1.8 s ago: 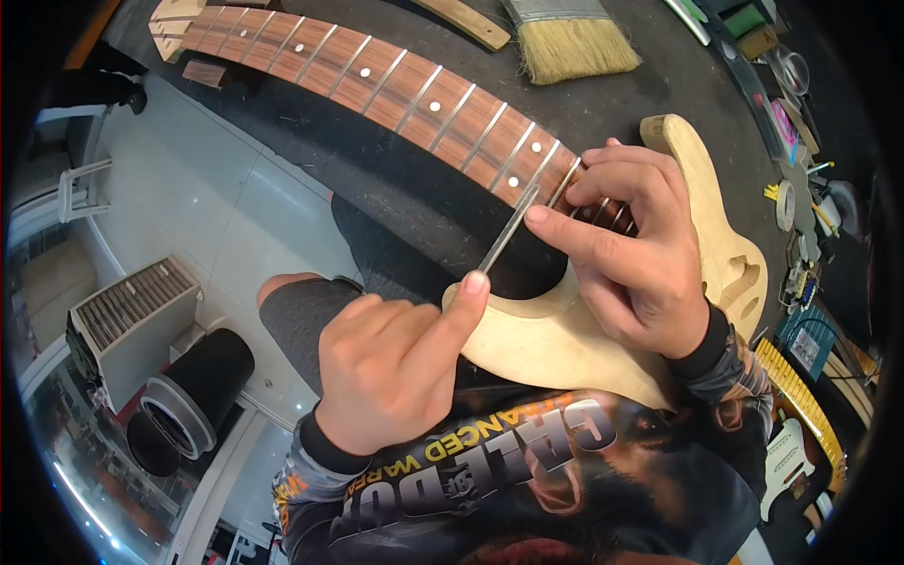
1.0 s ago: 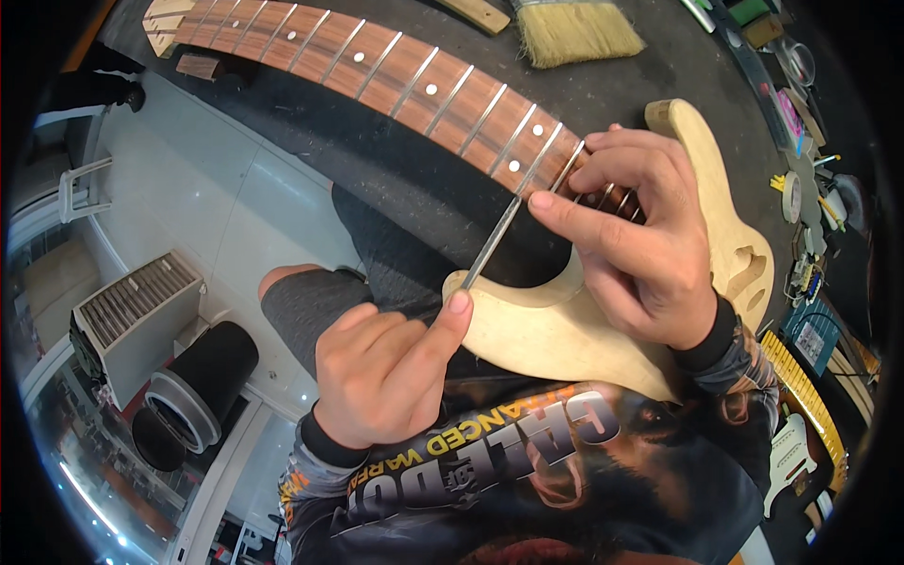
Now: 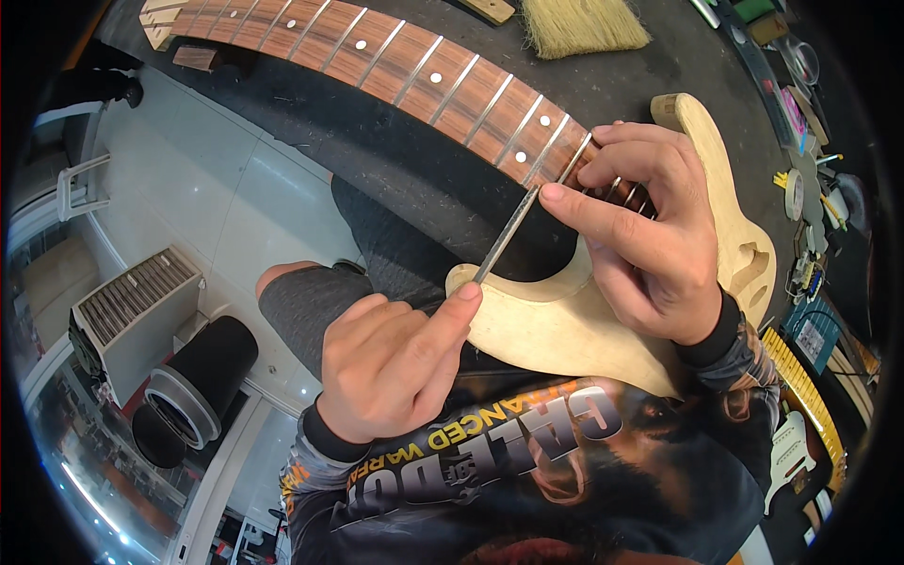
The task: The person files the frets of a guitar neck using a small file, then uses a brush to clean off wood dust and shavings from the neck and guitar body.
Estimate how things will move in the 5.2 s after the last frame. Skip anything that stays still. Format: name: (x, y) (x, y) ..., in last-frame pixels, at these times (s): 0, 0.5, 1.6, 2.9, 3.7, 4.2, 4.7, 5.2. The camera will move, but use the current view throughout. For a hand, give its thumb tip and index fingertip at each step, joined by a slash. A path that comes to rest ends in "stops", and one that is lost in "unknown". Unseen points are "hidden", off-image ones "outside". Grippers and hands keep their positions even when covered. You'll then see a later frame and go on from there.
small metal fret file: (501, 244) (505, 236) (509, 220) (487, 257) (489, 262) (509, 224) (492, 248) (504, 234)
left hand: (444, 319)/(469, 280) (451, 325)/(474, 272) (450, 298)/(477, 257) (434, 328)/(461, 300) (433, 345)/(463, 297) (448, 296)/(481, 259) (437, 321)/(462, 287) (445, 307)/(478, 266)

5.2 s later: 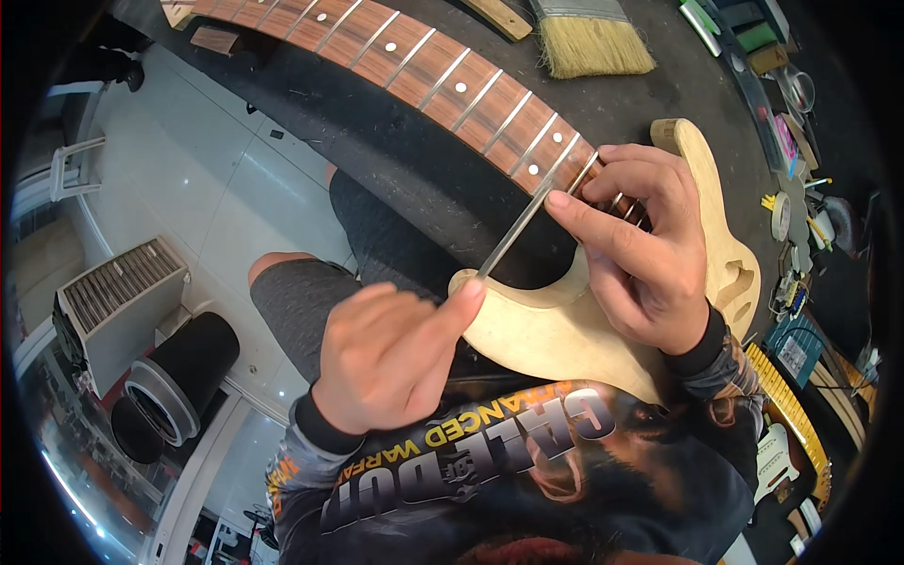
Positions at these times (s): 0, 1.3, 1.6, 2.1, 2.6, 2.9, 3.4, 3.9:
small metal fret file: (506, 243) (562, 154) (388, 109) (305, 91) (321, 84) (387, 119) (416, 173) (523, 217)
unfinished wooden electric guitar: (593, 189) (589, 203) (594, 213) (594, 210) (590, 216) (589, 209) (586, 213) (584, 203)
left hand: (443, 312)/(480, 273) (501, 232)/(555, 183) (357, 194)/(330, 99) (267, 133)/(332, 81) (290, 133)/(336, 98) (353, 179)/(369, 116) (382, 244)/(374, 176) (456, 282)/(505, 232)
right hand: (607, 238)/(555, 199) (610, 218)/(582, 170) (586, 212)/(585, 143) (581, 221)/(584, 134) (569, 250)/(549, 184) (564, 264)/(542, 200) (577, 238)/(572, 166) (594, 237)/(588, 204)

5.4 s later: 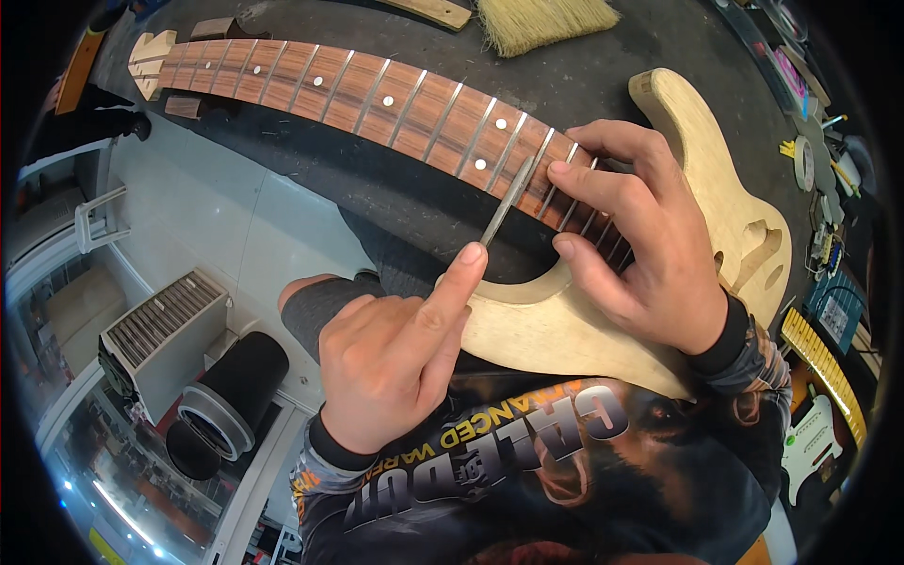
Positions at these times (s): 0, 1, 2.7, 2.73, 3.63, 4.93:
small metal fret file: (501, 212) (489, 233) (231, 226) (226, 224) hidden (149, 241)
unfinished wooden electric guitar: (568, 191) (567, 194) (561, 168) (560, 164) hidden (229, 192)
dark wooden neck rest block: (201, 68) (201, 68) (201, 68) (201, 68) (225, 65) hidden
left hand: (438, 310)/(467, 247) (438, 318)/(463, 258) (236, 247)/(250, 239) (238, 234)/(252, 234) (293, 58)/(232, 58) (169, 194)/(180, 206)
right hand: (580, 235)/(559, 170) (575, 240)/(555, 173) (520, 142)/(513, 153) (522, 144)/(515, 155) outside/(414, 545) unknown

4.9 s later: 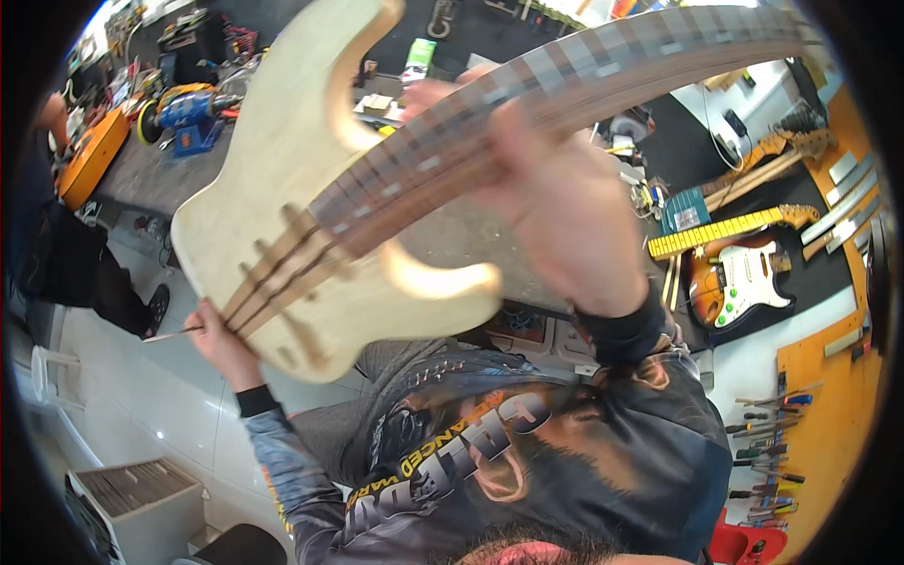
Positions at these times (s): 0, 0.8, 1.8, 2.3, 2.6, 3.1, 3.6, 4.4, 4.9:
small metal fret file: (172, 335) (154, 206) (140, 241) (200, 156) (198, 157) (198, 157) (219, 133) (432, 219) (449, 234)
unfinished wooden electric guitar: (388, 184) (383, 274) (389, 352) (384, 286) (378, 300) (381, 299) (389, 288) (406, 223) (408, 223)
dark wooden neck rest block: hidden hidden (367, 174) (508, 157) (527, 181) hidden hidden (533, 187) (533, 187)
long curved wooden sanding stick: (357, 167) (357, 167) (357, 167) (357, 167) (357, 167) (377, 139) (392, 119) stops
wide yellow-handled paintbrush: (421, 161) (421, 161) (421, 161) (421, 161) (421, 161) (422, 147) (423, 133) (446, 145) (446, 145)
left hand: (202, 296)/(206, 312) (189, 209)/(172, 223) (182, 245)/(165, 260) (226, 175)/(203, 184) (223, 179)/(200, 189) (225, 178)/(201, 188) (242, 159)/(215, 164) (426, 239)/(423, 241) (442, 261)/(440, 241)
right hand: (524, 87)/(461, 67) (457, 262)/(416, 274) (379, 190)/(354, 159) (511, 178)/(503, 138) (526, 190)/(519, 151) (390, 160)/(389, 158) (432, 147)/(422, 136) (469, 258)/(456, 214) (478, 259)/(460, 226)

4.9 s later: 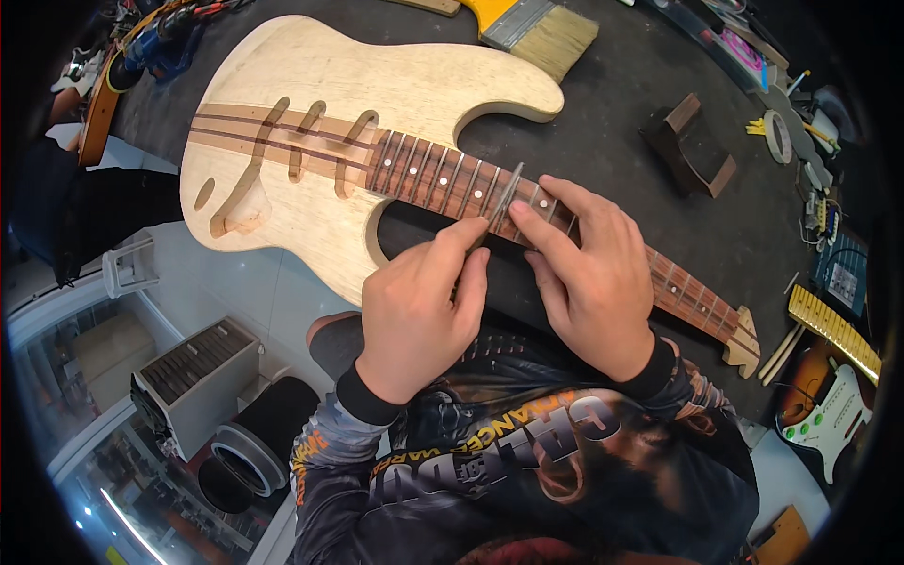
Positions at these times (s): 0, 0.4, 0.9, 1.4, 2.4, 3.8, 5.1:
small metal fret file: (501, 205) (502, 215) (484, 266) (485, 271) (510, 226) (509, 215) (494, 244)
left hand: (476, 253)/(477, 221) (472, 276)/(489, 234) (439, 339)/(464, 283) (452, 336)/(471, 280) (475, 296)/(497, 243) (464, 300)/(485, 233) (462, 321)/(485, 246)
right hand: (544, 252)/(521, 200) (545, 258)/(522, 214) (546, 265)/(524, 220) (548, 265)/(522, 219) (548, 260)/(525, 212) (544, 263)/(517, 199) (538, 262)/(521, 210)

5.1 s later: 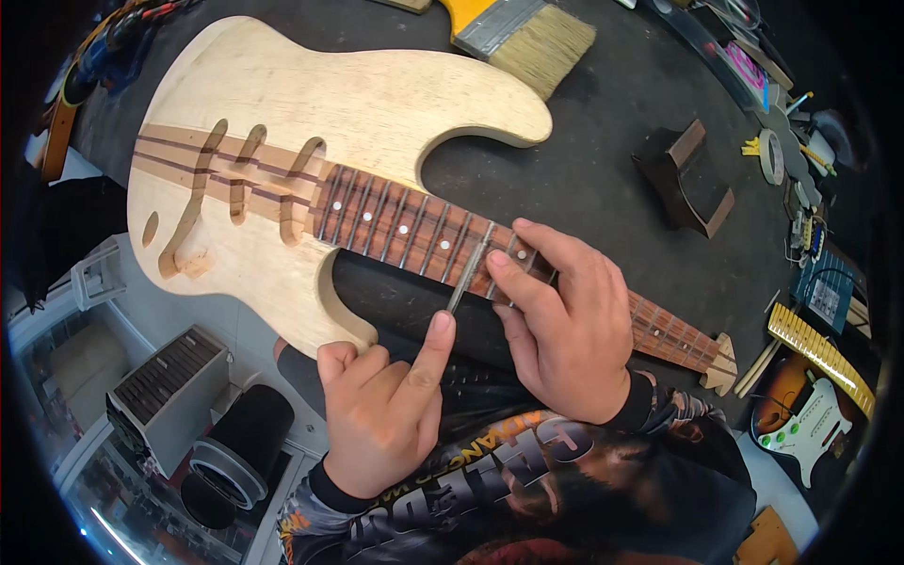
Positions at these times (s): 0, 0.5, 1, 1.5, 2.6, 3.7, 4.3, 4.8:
small metal fret file: (465, 282) (501, 202) (479, 265) (477, 261) (452, 304) (488, 237) (459, 306) (484, 250)
unfinished wooden electric guitar: (387, 222) (392, 220) (397, 217) (392, 216) (399, 207) hidden (399, 208) (395, 209)
left hand: (430, 362)/(455, 289) (452, 323)/(479, 241) (438, 353)/(464, 280) (431, 358)/(454, 291) (408, 384)/(428, 328) (438, 345)/(463, 278) (415, 378)/(434, 324) (430, 350)/(453, 284)

